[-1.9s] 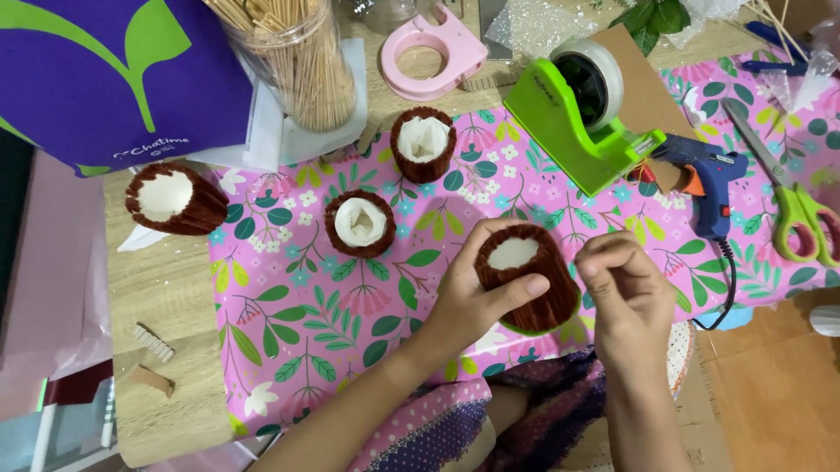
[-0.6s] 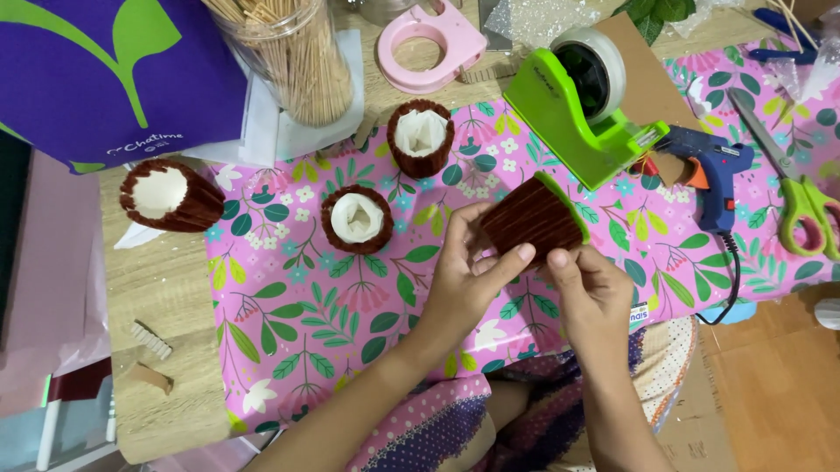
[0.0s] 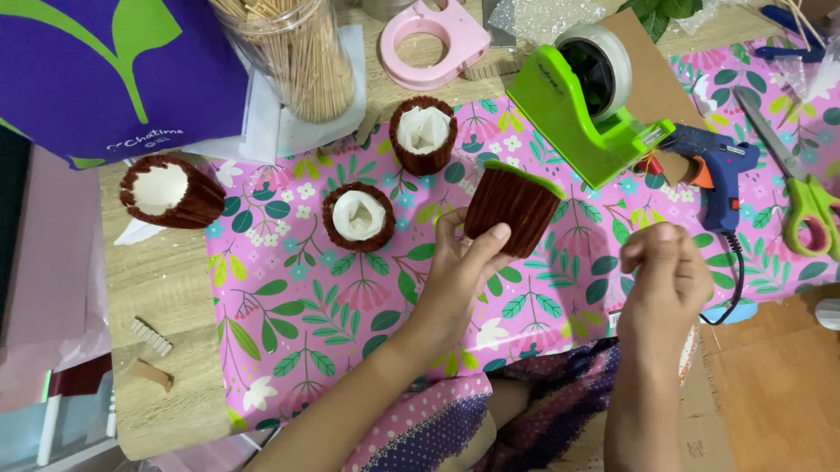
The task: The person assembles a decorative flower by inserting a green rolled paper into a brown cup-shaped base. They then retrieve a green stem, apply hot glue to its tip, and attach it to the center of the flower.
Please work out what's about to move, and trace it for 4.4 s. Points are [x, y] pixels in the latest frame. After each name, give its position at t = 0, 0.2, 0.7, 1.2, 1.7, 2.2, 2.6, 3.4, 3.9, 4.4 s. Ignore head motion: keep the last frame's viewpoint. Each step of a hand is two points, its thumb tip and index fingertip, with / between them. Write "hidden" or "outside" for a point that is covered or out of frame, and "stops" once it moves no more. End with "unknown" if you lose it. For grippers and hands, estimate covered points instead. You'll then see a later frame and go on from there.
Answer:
brown cup with green spiral top: [513, 210] [524, 212] [531, 223] [527, 216] [532, 222] [505, 205] [517, 212] [525, 208] [566, 265] [563, 288]
left hand: [502, 230]/[484, 217] [504, 228]/[500, 223] [516, 238]/[508, 224] [520, 237]/[500, 216] [553, 272]/[498, 222] [503, 234]/[488, 209] [506, 242]/[502, 214] [525, 251]/[491, 215] [551, 311]/[548, 216] [577, 342]/[570, 239]
right hand: [666, 228]/[629, 255] [650, 238]/[653, 231] [565, 235]/[560, 238] [644, 248]/[646, 241] [559, 252]/[561, 251] [556, 281]/[552, 281] [572, 268]/[581, 243] [619, 261]/[616, 264] [667, 257]/[627, 201] [640, 220]/[564, 180]

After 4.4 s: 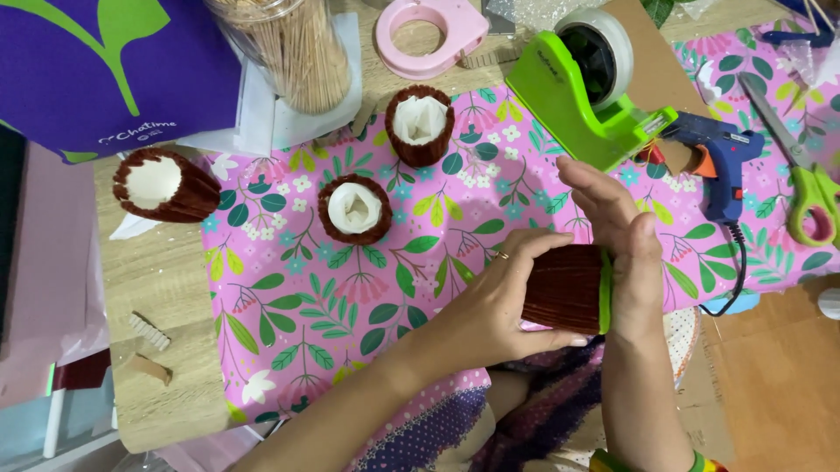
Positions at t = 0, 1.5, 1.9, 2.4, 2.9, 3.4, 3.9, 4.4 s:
brown cup with green spiral top: [567, 288] [576, 246] [569, 256] [571, 260] [567, 263] [563, 257] [560, 253] [561, 269]
left hand: [581, 344]/[575, 238] [530, 252]/[510, 201] [552, 270]/[531, 213] [555, 275]/[534, 209] [555, 277]/[537, 208] [546, 264]/[527, 204] [548, 260]/[524, 200] [564, 286]/[538, 214]
right hand: [649, 220]/[568, 177] [589, 253]/[564, 221] [603, 265]/[571, 205] [600, 267]/[583, 207] [613, 267]/[584, 209] [603, 275]/[574, 203] [581, 268]/[575, 204] [600, 260]/[577, 188]

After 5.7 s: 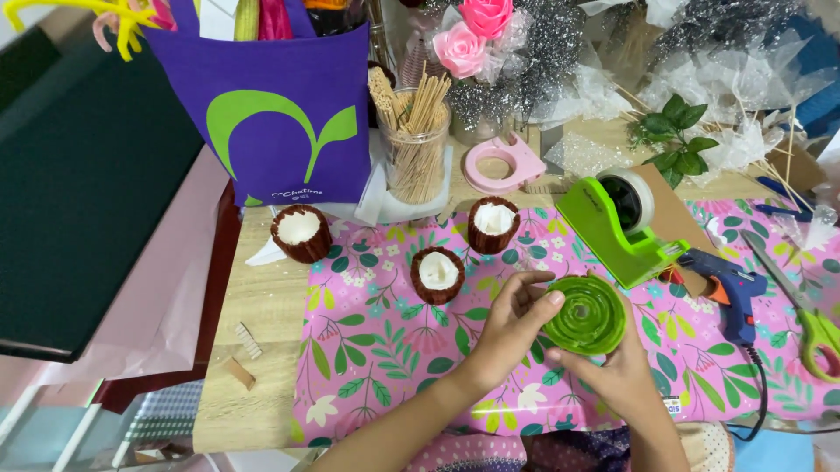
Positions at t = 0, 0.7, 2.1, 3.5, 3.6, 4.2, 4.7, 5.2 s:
brown cup with green spiral top: [581, 315] [371, 286] [349, 299] stops
brown cup with white filling: [437, 274] [437, 274] [504, 307] stops
bunch of green pipe cleaners: hidden hidden hidden hidden hidden hidden outside [100, 10]
left hand: [556, 298]/[556, 279] [349, 269]/[354, 271] [491, 334]/[497, 287] [326, 29]/outside [323, 25]/outside outside [392, 2]/outside outside
right hand: [551, 353]/[591, 279] [553, 315]/[549, 284] [513, 326]/[505, 295] [363, 13]/outside [364, 15]/outside [379, 18]/[378, 9] outside outside

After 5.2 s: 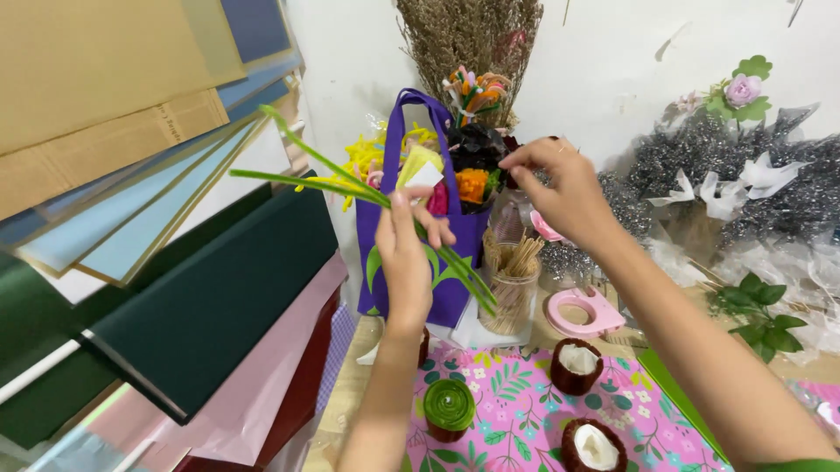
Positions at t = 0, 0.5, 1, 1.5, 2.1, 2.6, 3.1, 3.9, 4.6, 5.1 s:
bunch of green pipe cleaners: [387, 203] [449, 303] [493, 180] [489, 174] outside outside outside outside outside outside
single green pipe cleaner: hidden hidden hidden [549, 157] outside hidden hidden hidden hidden hidden
left hand: [392, 198]/[433, 193] [457, 299]/[489, 298] [481, 213]/[478, 211] [490, 210]/[488, 219] outside outside outside outside outside outside
right hand: [515, 171]/[505, 165] [507, 197]/[507, 191] [505, 187]/[508, 187] [609, 135]/[606, 132] outside [837, 470]/outside outside outside outside outside

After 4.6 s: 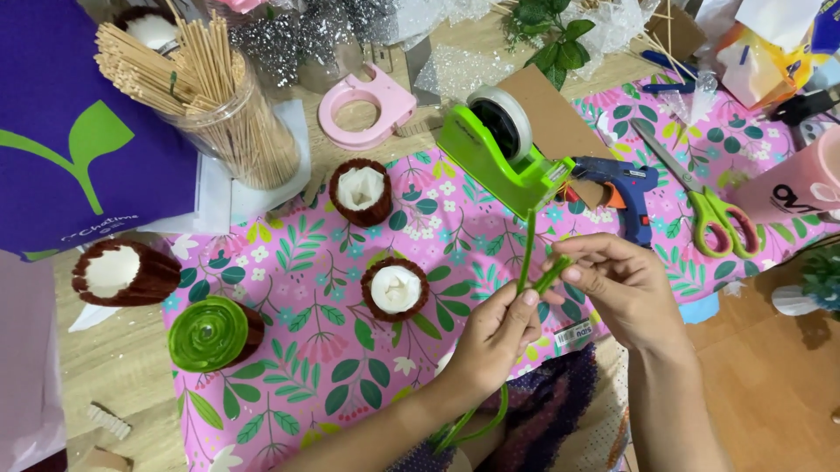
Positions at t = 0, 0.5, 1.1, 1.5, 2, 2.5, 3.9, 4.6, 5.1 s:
bunch of green pipe cleaners: [512, 321] [510, 322] [538, 323] [538, 322] [509, 295] [537, 277] [396, 228] [381, 223] [237, 206]
left hand: [531, 296]/[558, 303] [529, 297]/[556, 304] [546, 312]/[577, 322] [547, 312]/[579, 327] [521, 292]/[546, 305] [531, 298]/[557, 308] [320, 316]/[322, 294] [271, 311]/[282, 291] [145, 346]/[167, 312]
right hand: [565, 274]/[561, 247] [565, 270]/[556, 253] [567, 244]/[562, 237] [575, 246]/[564, 219] [582, 246]/[565, 236] [638, 149]/[632, 143] [488, 219]/[485, 205] [505, 212]/[515, 170] [411, 231]/[403, 225]

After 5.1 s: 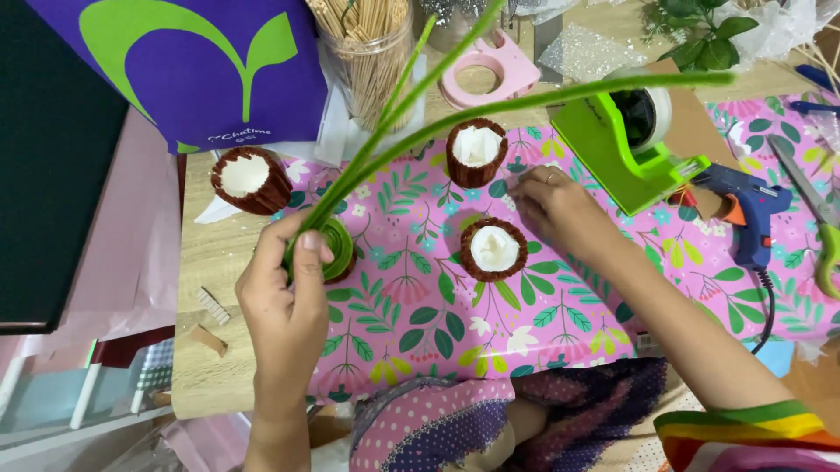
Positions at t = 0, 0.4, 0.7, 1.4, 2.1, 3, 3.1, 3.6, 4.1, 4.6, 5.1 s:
bunch of green pipe cleaners: [407, 131] [430, 137] [464, 140] [486, 149] [506, 143] [524, 133] [523, 140] [534, 151] [575, 197] [487, 75] [432, 169]
single green pipe cleaner: hidden hidden hidden hidden hidden hidden hidden hidden hidden [680, 200] [686, 239]
left hand: [305, 239]/[323, 216] [336, 226]/[357, 211] [381, 226]/[391, 208] [391, 225]/[411, 207] [416, 226]/[428, 210] [424, 235]/[438, 226] [429, 236]/[441, 225] [439, 241]/[454, 236] [454, 262]/[473, 247] [421, 229]/[437, 218] [386, 273]/[387, 250]
right hand: [517, 204]/[510, 196] [576, 208]/[570, 202] [597, 220]/[583, 217] [579, 224]/[579, 221] [725, 212]/[727, 199] [696, 118]/[690, 113] [695, 125]/[682, 125] [702, 116]/[708, 102] [523, 185]/[511, 158] [587, 202]/[565, 200] [638, 239]/[609, 216]

